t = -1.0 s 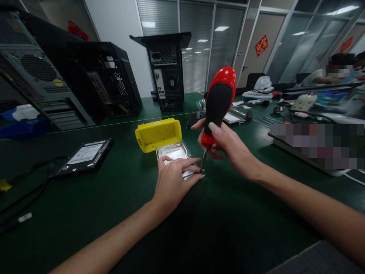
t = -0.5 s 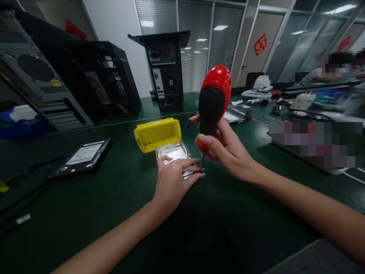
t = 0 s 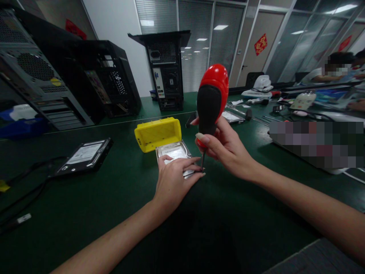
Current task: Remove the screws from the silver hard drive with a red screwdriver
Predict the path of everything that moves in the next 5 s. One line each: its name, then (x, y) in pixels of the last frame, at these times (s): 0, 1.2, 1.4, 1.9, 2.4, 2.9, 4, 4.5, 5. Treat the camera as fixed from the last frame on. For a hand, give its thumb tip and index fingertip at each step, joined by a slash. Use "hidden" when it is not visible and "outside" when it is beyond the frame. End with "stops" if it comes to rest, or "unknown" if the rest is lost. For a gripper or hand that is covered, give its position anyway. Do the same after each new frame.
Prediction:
red and black screwdriver: (210, 109) (220, 109) (222, 108) (226, 108) (226, 109) (230, 108) (235, 111) (238, 105) (231, 109)
left hand: (203, 172)/(203, 172) (202, 174)/(202, 171) (203, 174)/(202, 169) (201, 173)/(204, 173) (205, 173)/(207, 173) (199, 175)/(202, 168) (200, 175)/(196, 173) (198, 170)/(196, 171) (185, 165)/(187, 165)
right hand: (198, 138)/(194, 125) (205, 131)/(204, 122) (207, 131)/(205, 121) (209, 132)/(208, 122) (210, 131)/(209, 123) (214, 132)/(211, 122) (218, 131)/(215, 123) (222, 122)/(219, 118) (218, 123)/(217, 118)

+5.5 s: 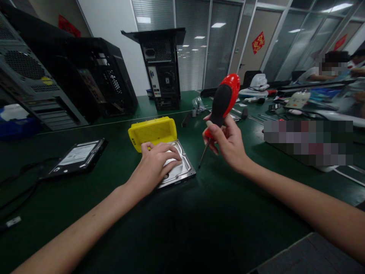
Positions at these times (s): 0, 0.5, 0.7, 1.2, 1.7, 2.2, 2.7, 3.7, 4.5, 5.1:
red and black screwdriver: (221, 110) (221, 110) (219, 110) (218, 111) (220, 111) (227, 107) (230, 102) (229, 106) (220, 104) (211, 104)
left hand: (179, 160)/(182, 163) (181, 164)/(182, 167) (180, 167)/(181, 169) (185, 167)/(185, 168) (186, 162)/(185, 164) (186, 163)/(187, 156) (196, 168)/(197, 170) (196, 173)/(194, 171) (199, 172)/(196, 171) (195, 171)/(197, 171)
right hand: (209, 124)/(207, 119) (208, 125)/(207, 120) (206, 127)/(206, 121) (205, 129)/(206, 122) (206, 128)/(206, 122) (210, 120)/(210, 117) (213, 117)/(214, 115) (208, 131)/(209, 122) (200, 140)/(199, 126) (194, 136)/(196, 124)

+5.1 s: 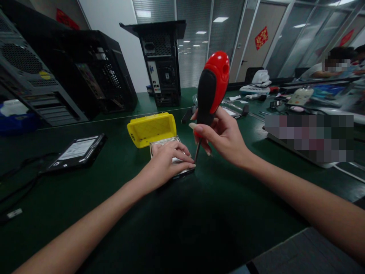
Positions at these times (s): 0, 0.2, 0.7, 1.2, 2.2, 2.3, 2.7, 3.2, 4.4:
right hand: (191, 129)/(194, 117) (192, 128)/(195, 117) (192, 127)/(195, 117) (192, 128)/(195, 116) (191, 130)/(192, 116) (192, 129)/(192, 116) (191, 129)/(192, 116) (189, 130)/(191, 116) (201, 119)/(189, 120)

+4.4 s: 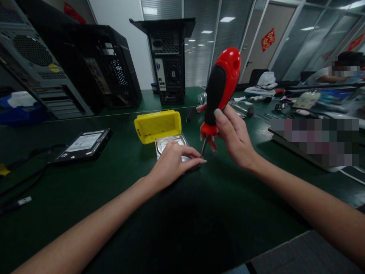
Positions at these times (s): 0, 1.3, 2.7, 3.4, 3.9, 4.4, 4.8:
red and black screwdriver: (218, 92) (218, 92) (216, 94) (213, 94) (212, 93) (213, 95) (206, 97)
left hand: (205, 162)/(203, 164) (205, 159)/(205, 159) (208, 155)/(208, 153) (205, 155)/(207, 153) (206, 155)/(208, 152) (198, 180)/(200, 160) (198, 171)/(200, 163)
right hand: (215, 116)/(201, 116) (205, 117)/(201, 108) (200, 120)/(200, 105) (192, 124)/(201, 110) (203, 109)/(195, 94) (193, 115)/(200, 86) (195, 107)/(197, 94)

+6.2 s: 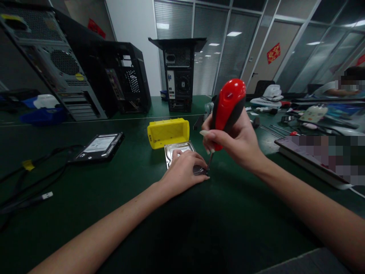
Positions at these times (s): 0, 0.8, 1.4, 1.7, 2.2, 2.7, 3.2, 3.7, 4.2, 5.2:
red and black screwdriver: (225, 116) (221, 114) (220, 114) (230, 114) (223, 114) (221, 114) (219, 113) (217, 113) (227, 113) (220, 115)
right hand: (203, 134)/(215, 112) (218, 121)/(210, 118) (214, 123)/(210, 120) (205, 133)/(216, 116) (205, 131)/(211, 118) (214, 124)/(207, 119) (212, 126)/(204, 114) (222, 117)/(200, 117) (206, 134)/(209, 118) (226, 121)/(200, 117)

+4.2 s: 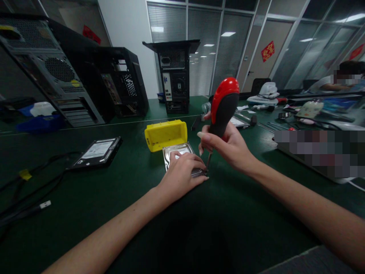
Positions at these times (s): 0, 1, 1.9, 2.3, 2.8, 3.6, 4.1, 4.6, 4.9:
red and black screwdriver: (221, 114) (215, 116) (211, 116) (221, 116) stops
right hand: (202, 135)/(205, 119) (221, 122)/(195, 118) (217, 111)/(193, 119) (207, 128)/(207, 120) (208, 131)/(208, 120) (214, 124)/(206, 121) stops

